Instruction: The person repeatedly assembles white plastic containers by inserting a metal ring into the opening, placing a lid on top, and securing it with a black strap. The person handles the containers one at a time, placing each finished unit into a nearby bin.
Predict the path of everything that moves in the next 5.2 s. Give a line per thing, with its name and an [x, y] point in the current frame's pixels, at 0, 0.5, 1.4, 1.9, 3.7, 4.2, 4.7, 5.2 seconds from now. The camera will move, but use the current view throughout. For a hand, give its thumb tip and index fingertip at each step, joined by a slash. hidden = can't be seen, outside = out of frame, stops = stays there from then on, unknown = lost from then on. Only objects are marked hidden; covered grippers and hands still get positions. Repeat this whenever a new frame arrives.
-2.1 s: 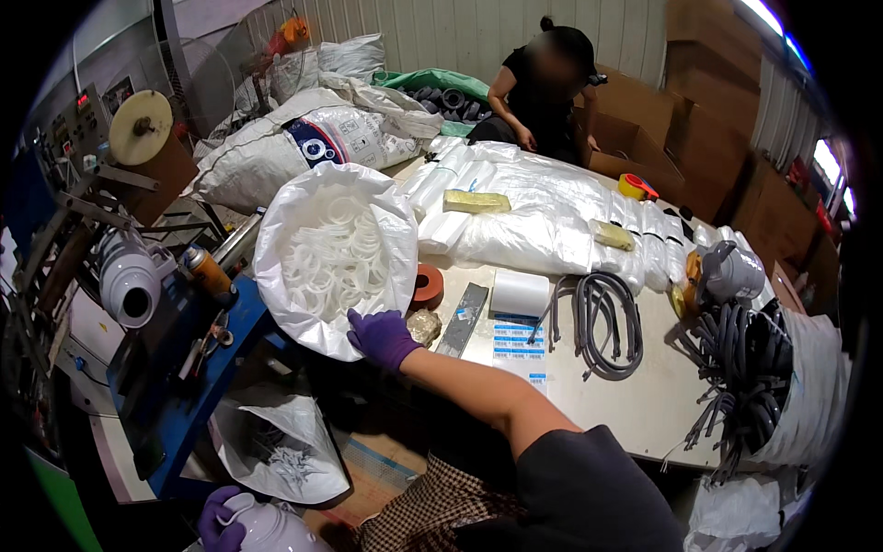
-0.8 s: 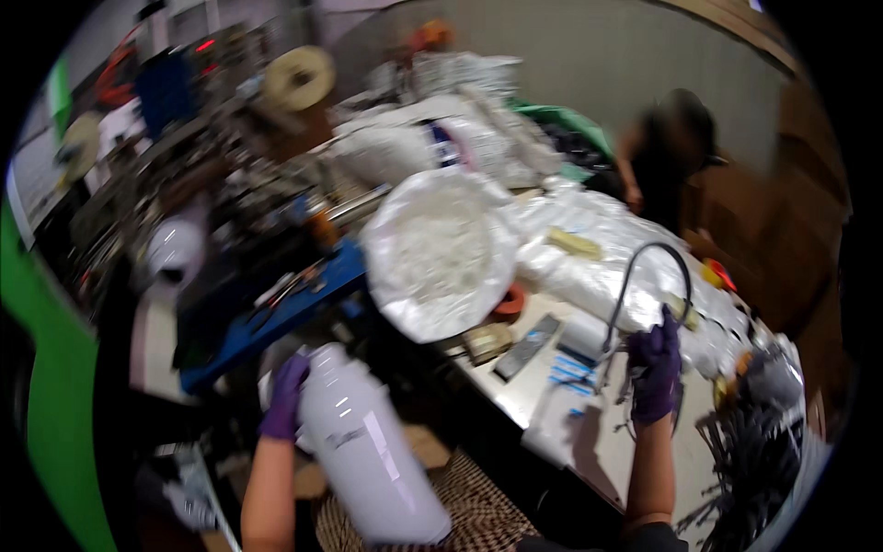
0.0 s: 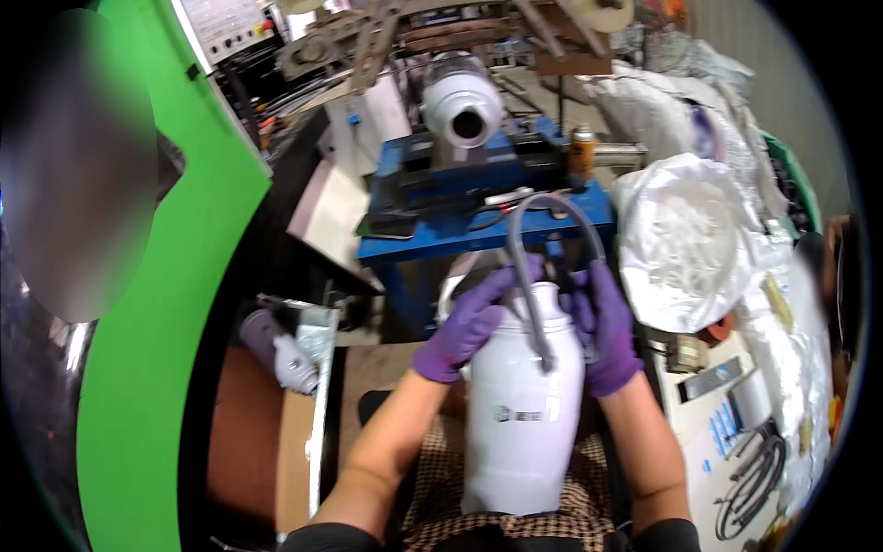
white plastic flask shell: [279, 352] [279, 352] [279, 352] [279, 352] [279, 344] [277, 346] [254, 409] [287, 396]
gray U-shaped strap handle: [544, 201] [516, 205] [590, 531] [505, 193] hidden hidden hidden hidden
left hand: [507, 304]/[532, 263] [462, 285]/[474, 284] [514, 459]/[508, 443] [425, 240]/[502, 275] [313, 382]/[319, 384] [309, 378]/[302, 380] [229, 419]/[223, 413] [306, 390]/[275, 367]
right hand: [599, 264]/[577, 279] [587, 278]/[580, 300] [560, 308]/[487, 278] [609, 263]/[565, 240] unknown

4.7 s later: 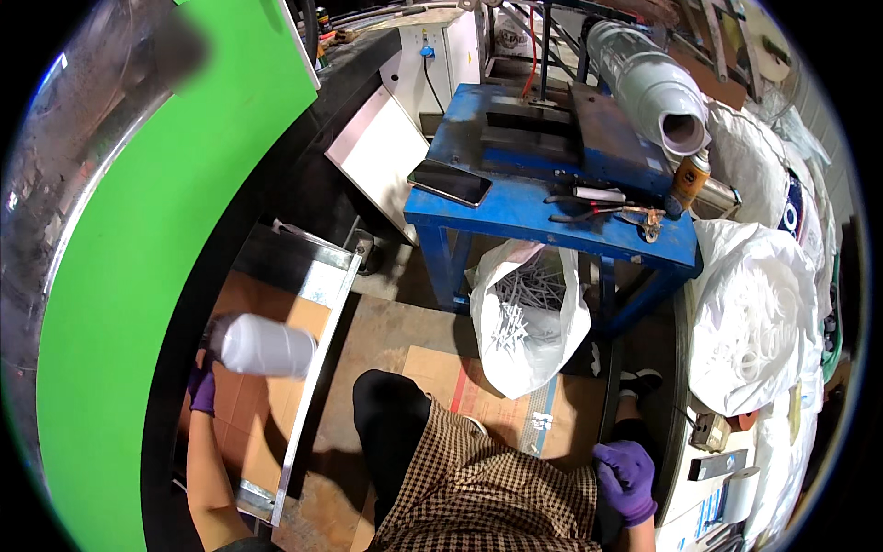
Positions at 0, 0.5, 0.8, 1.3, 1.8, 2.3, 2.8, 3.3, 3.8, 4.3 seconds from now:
white plastic flask shell: [259, 345] [300, 343] [430, 343] [543, 415] [547, 384] [539, 369] [527, 423] [528, 423] [533, 435] [520, 437]
translucent white sealing ring: hidden hidden hidden hidden hidden hidden [587, 474] [545, 481] [555, 478] hidden
left hand: [230, 349]/[226, 341] [319, 344]/[291, 312] [471, 413]/[469, 372] [571, 478]/[591, 443] [573, 441]/[582, 423] [540, 418]/[534, 372] [542, 463]/[547, 420] [542, 469]/[556, 430] [548, 485]/[573, 447] [557, 492]/[570, 464]
right hand: [606, 471]/[605, 456] [576, 498]/[577, 481] [535, 498]/[550, 479] [541, 492]/[556, 471] [530, 479]/[546, 448] [742, 354]/[753, 342] [586, 489]/[587, 478] [535, 505]/[542, 484] [554, 495]/[551, 482] [535, 494]/[536, 483]

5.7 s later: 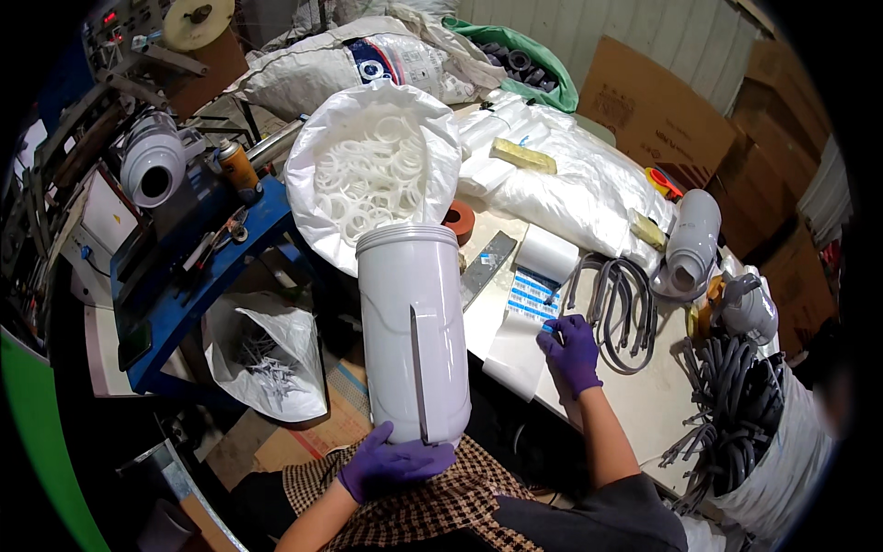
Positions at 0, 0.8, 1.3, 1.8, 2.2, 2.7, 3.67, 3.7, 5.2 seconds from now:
white plastic flask shell: [152, 160] [152, 160] [152, 160] [146, 163] [225, 323] [275, 481] [237, 448] [237, 443] [289, 436]
white plastic flask shell: [413, 338] [419, 341] [387, 335] [204, 401] [110, 347] [144, 153] [155, 171] stops
blue and white label sticker: [548, 328] [437, 281] [425, 259] hidden hidden hidden hidden hidden hidden
left hand: [419, 459]/[448, 458] [404, 452]/[441, 455] [364, 458]/[372, 439] [230, 502]/[230, 473] [147, 445]/[118, 424] [177, 187]/[177, 152] [158, 418]/[157, 390] [144, 410]/[148, 382] [152, 367]/[185, 355]
right hand: [542, 342]/[549, 329] [449, 270]/[450, 271] [425, 238]/[430, 231] [182, 230]/[177, 195] [325, 393]/[336, 365] [327, 473]/[328, 448] [395, 253]/[387, 228] [416, 259]/[406, 237] [269, 299]/[243, 293]

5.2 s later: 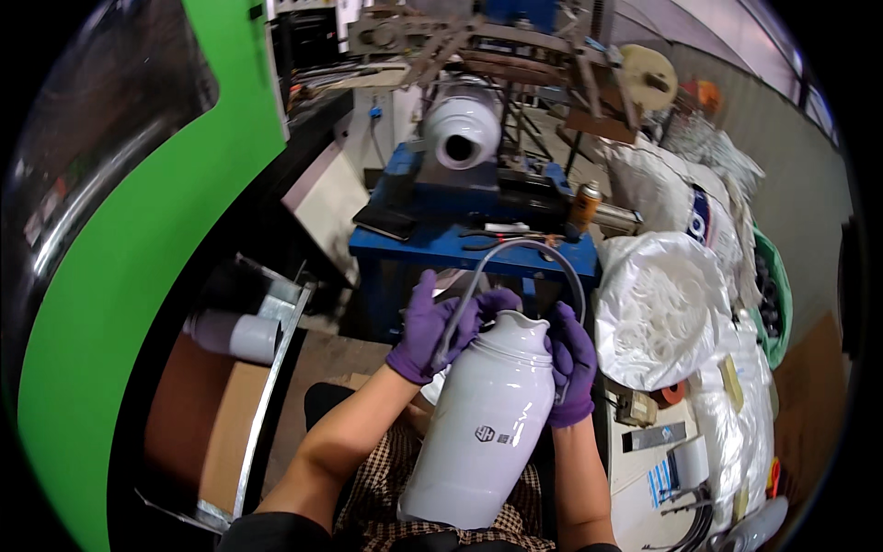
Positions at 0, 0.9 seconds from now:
white plastic flask shell: [483, 421] [451, 442]
gray U-shaped strap handle: [521, 244] [568, 413]
left hand: [439, 269]/[487, 298] [506, 397]/[512, 374]
right hand: [575, 332]/[562, 308] [560, 328]/[533, 296]

